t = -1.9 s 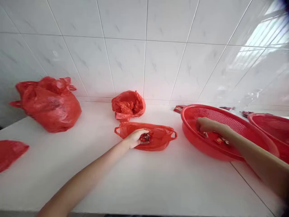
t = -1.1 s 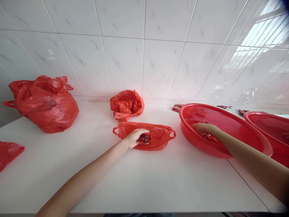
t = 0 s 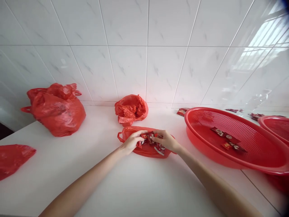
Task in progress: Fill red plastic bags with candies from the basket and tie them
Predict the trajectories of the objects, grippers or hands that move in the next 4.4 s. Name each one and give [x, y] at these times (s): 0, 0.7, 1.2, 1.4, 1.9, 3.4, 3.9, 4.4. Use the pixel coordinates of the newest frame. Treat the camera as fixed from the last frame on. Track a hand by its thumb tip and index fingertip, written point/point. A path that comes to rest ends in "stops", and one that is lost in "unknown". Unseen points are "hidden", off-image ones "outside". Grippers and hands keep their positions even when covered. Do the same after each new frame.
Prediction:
red plastic bag: [147, 148] [147, 148] [147, 148] [147, 148] [147, 148] [148, 132] [149, 130] [149, 130]
dark red candy packets: [158, 143] [160, 144] [158, 147] [156, 149] [157, 143] [152, 137] stops
left hand: [145, 139]/[149, 132] [150, 139]/[153, 137] [145, 138]/[149, 134] [144, 139]/[150, 135] [146, 140]/[148, 134] [136, 143]/[136, 123] [136, 143]/[140, 128] [137, 139]/[140, 130]
right hand: [151, 138]/[150, 138] [159, 138]/[157, 132] [157, 138]/[155, 135] [155, 142]/[153, 137] [156, 138]/[156, 135] [156, 147]/[154, 131] [164, 142]/[163, 142] [168, 137]/[165, 139]

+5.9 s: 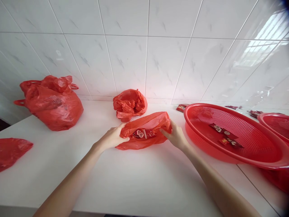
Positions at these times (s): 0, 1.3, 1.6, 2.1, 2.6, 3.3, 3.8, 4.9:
red plastic bag: [144, 130] [147, 130] [146, 129] [149, 126] [154, 130] [148, 128] [150, 124] [152, 122]
left hand: [129, 137]/[130, 125] [123, 119]/[121, 122] [123, 127]/[123, 119] [136, 105]/[136, 94] [158, 106]/[153, 117] [136, 93]/[135, 86] [129, 113]/[127, 84] [138, 124]/[139, 118]
right hand: [161, 128]/[162, 121] [173, 120]/[175, 109] [170, 123]/[175, 109] [173, 111]/[168, 107] [163, 106]/[154, 106] [165, 102]/[158, 112] [169, 102]/[167, 107] [170, 105]/[168, 107]

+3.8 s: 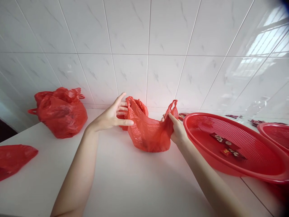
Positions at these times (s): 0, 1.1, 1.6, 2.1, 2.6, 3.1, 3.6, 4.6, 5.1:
red plastic bag: [150, 133] [152, 131] [152, 132] [154, 134] [152, 134] [151, 136] [154, 144] [154, 148] [156, 148]
left hand: [131, 123]/[130, 97] [139, 132]/[140, 127] [140, 135]/[140, 134] unknown
right hand: [168, 112]/[167, 117] [169, 115]/[168, 116] [162, 119]/[162, 120] [163, 120]/[163, 122] [167, 114]/[160, 111] [167, 112]/[161, 118] [162, 117]/[161, 120] [154, 124]/[152, 122] [157, 121]/[159, 126]

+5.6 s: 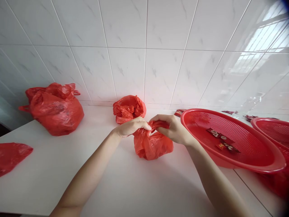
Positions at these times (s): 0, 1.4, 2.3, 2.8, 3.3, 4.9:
red plastic bag: [153, 143] [152, 143] [149, 135] [147, 140] [147, 145] [147, 140]
left hand: [152, 128]/[148, 137] [147, 117]/[147, 117] [136, 108]/[134, 105] [157, 119]/[156, 109] [150, 110]/[146, 106] [137, 118]/[139, 111]
right hand: [161, 129]/[149, 124] [155, 122]/[153, 124] [168, 123]/[166, 121] [156, 124]/[152, 116] [142, 137]/[139, 136] [161, 131]/[156, 133]

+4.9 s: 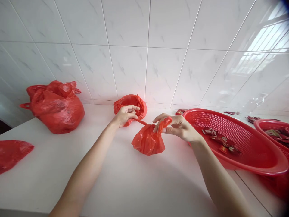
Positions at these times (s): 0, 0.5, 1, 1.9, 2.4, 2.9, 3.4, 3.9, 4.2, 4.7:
red plastic bag: [149, 140] [151, 142] [159, 145] [67, 142] [26, 141] stops
red plastic bag: hidden hidden [126, 115] [126, 115] [126, 115] [129, 112] [141, 100] [157, 114] [157, 106] [152, 125]
left hand: [138, 118]/[140, 111] [141, 107]/[141, 101] [161, 144]/[161, 124] unknown
right hand: [162, 131]/[157, 133] [154, 128]/[157, 135] [156, 121]/[155, 129] [175, 115]/[170, 112] [170, 117]/[167, 116] [168, 125]/[163, 124] [161, 118]/[160, 104] [173, 105]/[170, 106] [179, 105]/[181, 105] [164, 111]/[162, 113]

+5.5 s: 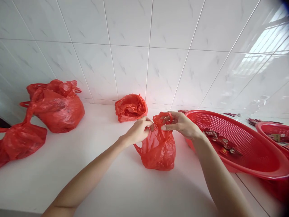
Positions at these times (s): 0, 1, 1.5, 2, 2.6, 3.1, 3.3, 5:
red plastic bag: [158, 147] [147, 150] [150, 139] stops
left hand: [149, 130]/[153, 133] [144, 149]/[144, 150] [127, 144]/[136, 140] [141, 146]/[142, 150] [140, 143]/[145, 143] [134, 140]/[140, 138] [129, 145]/[135, 139] [181, 201]/[185, 199]
right hand: [162, 128]/[160, 119] [159, 140]/[160, 146] [168, 152]/[169, 147] [156, 137]/[156, 142] [163, 143]/[165, 142] [165, 142]/[163, 142] [164, 146]/[163, 144] [213, 143]/[208, 129]

